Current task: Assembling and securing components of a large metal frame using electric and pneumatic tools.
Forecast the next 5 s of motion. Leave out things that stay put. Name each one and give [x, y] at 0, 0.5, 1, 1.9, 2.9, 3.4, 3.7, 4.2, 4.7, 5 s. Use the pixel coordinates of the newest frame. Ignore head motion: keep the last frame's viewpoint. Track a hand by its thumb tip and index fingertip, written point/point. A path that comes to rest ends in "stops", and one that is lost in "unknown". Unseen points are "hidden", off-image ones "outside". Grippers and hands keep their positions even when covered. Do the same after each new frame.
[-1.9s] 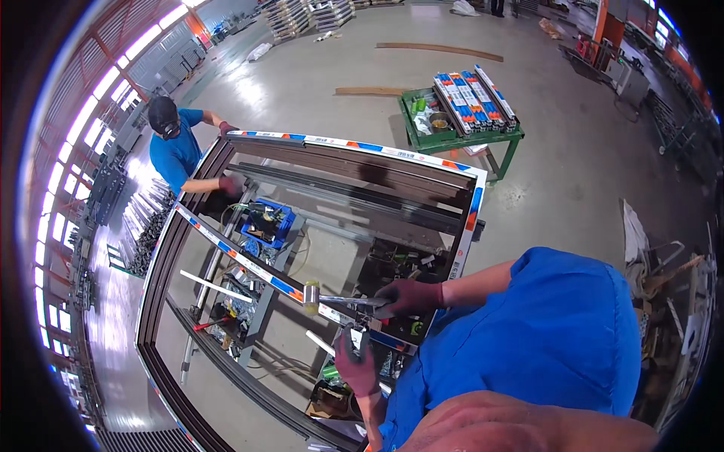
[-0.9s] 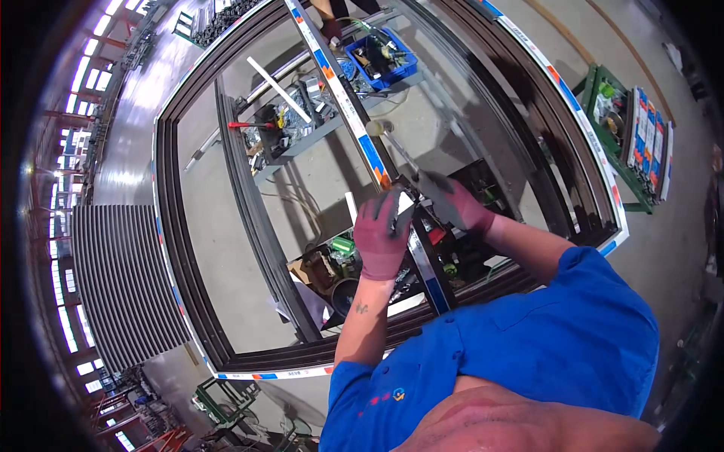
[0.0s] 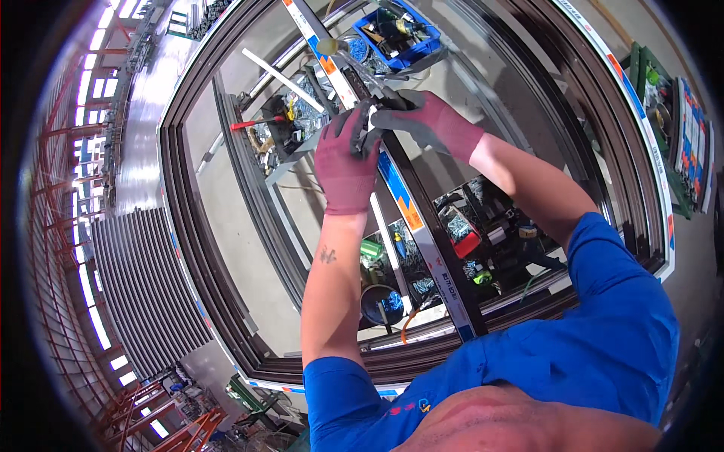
mallet with yellowish head and metal handle: [362, 72] [323, 86] [324, 85] [371, 46] [393, 82] [449, 76] [457, 116] [466, 217] hidden hidden
small silver metal block: [371, 116] [355, 68] [351, 69] [345, 69] [355, 69] [355, 64] [359, 67] [374, 215] [416, 260] [433, 279]
left hand: [379, 139]/[364, 103] [356, 105]/[315, 85] [360, 97]/[325, 85] [357, 80]/[347, 56] [364, 77]/[347, 56] [364, 76]/[349, 54] [366, 83]/[351, 58] [372, 223]/[378, 212] [437, 270]/[435, 269] [437, 285]/[427, 283]
right hand: [376, 115]/[381, 116] [359, 63]/[367, 73] [356, 60]/[359, 71] [359, 65]/[373, 80] [413, 123]/[408, 111] [432, 107]/[426, 110] [471, 157]/[469, 149] [482, 240]/[475, 232] [483, 282]/[477, 279] [498, 255]/[503, 245]

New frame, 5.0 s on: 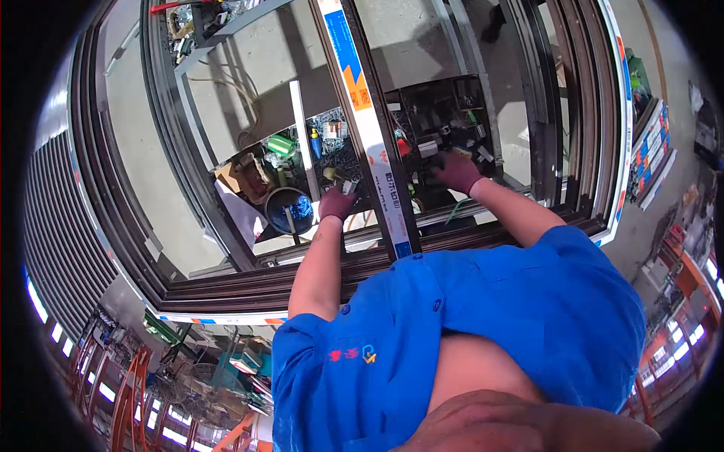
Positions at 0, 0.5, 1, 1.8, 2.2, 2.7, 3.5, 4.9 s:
blue corded electric drill: hidden hidden hidden [485, 144] hidden hidden hidden outside
left hand: [354, 194]/[343, 192] [352, 198]/[345, 194] [339, 203]/[328, 194] [399, 251]/[385, 210] [431, 284]/[413, 254] [411, 268]/[400, 256] [403, 263]/[387, 253] [394, 55]/[375, 52]
right hand: [429, 171]/[434, 162] [432, 183]/[437, 178] [472, 181]/[476, 179] [485, 184]/[489, 150] [616, 303]/[623, 259] unknown

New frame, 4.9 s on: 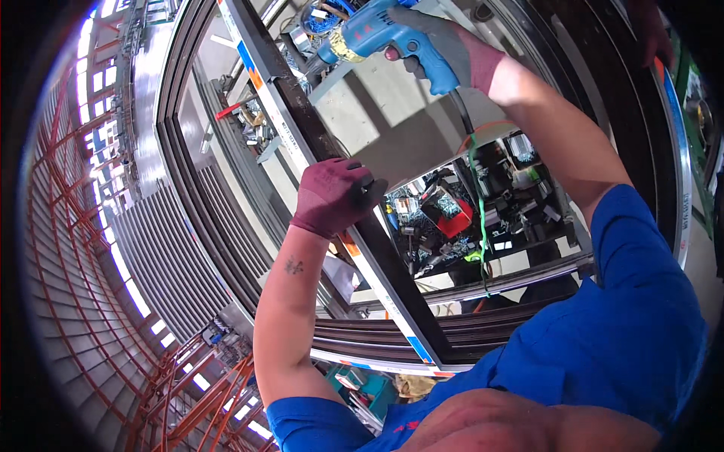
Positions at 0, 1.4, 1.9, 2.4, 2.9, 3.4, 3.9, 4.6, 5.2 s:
blue corded electric drill: [379, 32] [360, 35] [366, 27] [360, 33] [358, 36] [372, 29] [356, 29] [349, 29] [349, 29]
right hand: [393, 17]/[382, 41] [366, 27]/[367, 45] [367, 16]/[363, 38] [368, 23]/[375, 48] [370, 25]/[364, 44] [390, 3]/[384, 29] [383, 4]/[371, 30] outside/[365, 26] outside/[358, 22]

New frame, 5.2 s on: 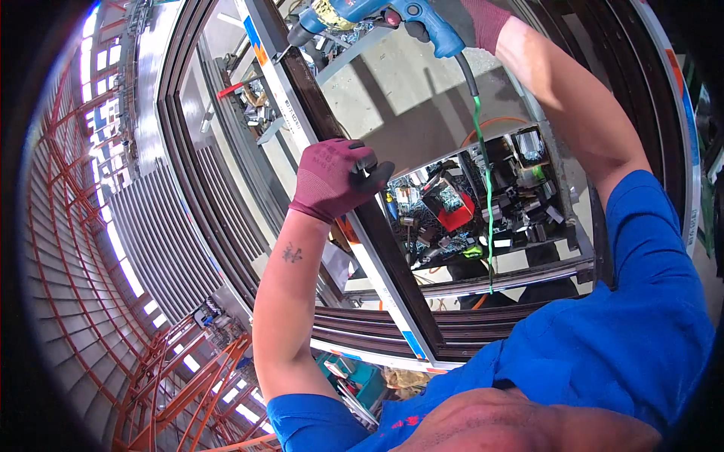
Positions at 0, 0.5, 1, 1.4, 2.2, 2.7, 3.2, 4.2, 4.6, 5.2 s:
blue corded electric drill: [364, 7] [364, 8] [358, 13] [362, 17] [494, 47] [490, 187] [480, 175] [470, 179] stops
left hand: [381, 174]/[368, 165] [381, 174]/[365, 170] [383, 173]/[367, 169] [387, 171]/[369, 166] [382, 165]/[365, 161] [385, 160]/[366, 140] [391, 145]/[370, 128] [404, 251]/[405, 248] [391, 252]/[392, 253] [363, 242]/[363, 240]
right hand: outside/[373, 0] outside/[377, 3] outside/[375, 9] outside/[377, 7] outside/[447, 20] [500, 218]/[488, 194] [502, 198]/[497, 190] [407, 308]/[427, 289] [420, 308]/[435, 297] [420, 309]/[439, 293]

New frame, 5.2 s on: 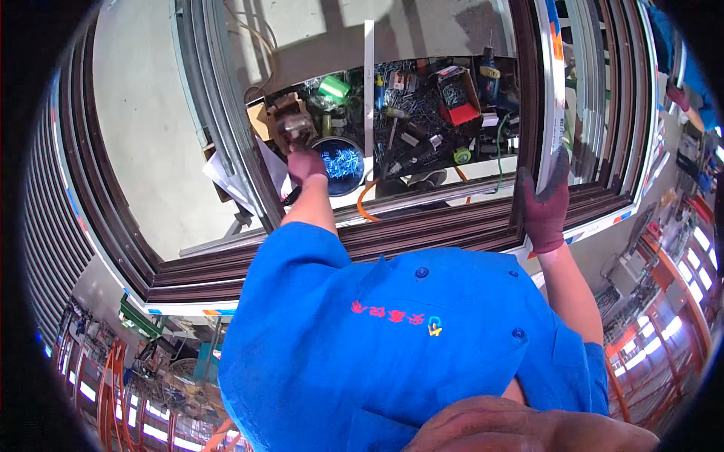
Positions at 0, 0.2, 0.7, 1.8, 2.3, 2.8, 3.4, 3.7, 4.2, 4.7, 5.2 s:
handful of blue screws: hidden hidden hidden [320, 153] [503, 189] [507, 221] [421, 222] [398, 236] [395, 256] [565, 220] [552, 208]
left hand: [305, 148]/[301, 148] [284, 143]/[277, 140] [334, 165]/[316, 163] [323, 149]/[324, 150] [488, 187]/[493, 184] [505, 237]/[499, 224] [407, 233]/[412, 209] [384, 243]/[386, 227] [383, 256]/[396, 249] [327, 170]/[323, 155] [383, 166]/[376, 153]
right hand: [526, 173]/[560, 145] [525, 170]/[559, 142] [524, 173]/[557, 145] [518, 167]/[556, 139] [526, 214]/[531, 189] [511, 234]/[497, 220] [433, 244]/[434, 220] [402, 258]/[406, 240] [392, 287]/[393, 277] [561, 225]/[559, 211] [540, 217]/[557, 209]

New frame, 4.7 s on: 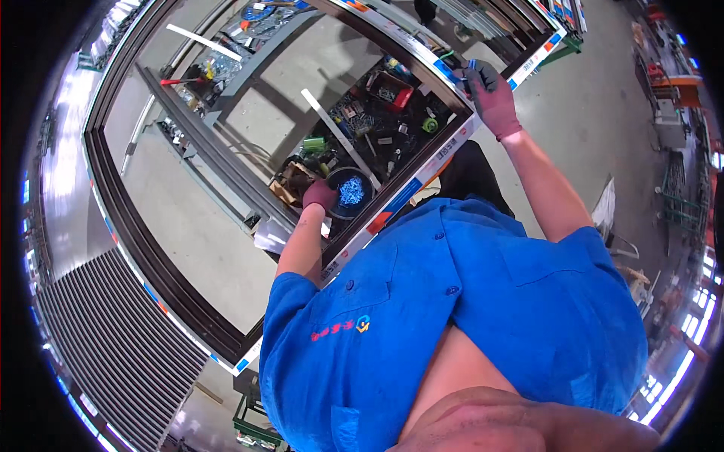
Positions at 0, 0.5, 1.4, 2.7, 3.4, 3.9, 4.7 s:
pneumatic screwdriver with orange hose: hidden hidden hidden [354, 98] [375, 110] [376, 107] [273, 39]
handful of blue screws: [471, 68] [474, 78] [447, 89] [430, 53] [438, 9] [426, 7] hidden
left hand: [339, 191]/[332, 185] [384, 172]/[375, 169] [398, 164]/[380, 162] [351, 146]/[329, 119] [374, 159]/[363, 133] [375, 152]/[358, 128] [274, 80]/[267, 75]
right hand: [469, 72]/[463, 69] [472, 90]/[476, 75] [451, 104]/[450, 84] [426, 59]/[416, 55] [439, 13]/[414, 10] [427, 12]/[400, 10] [420, 33]/[401, 16]

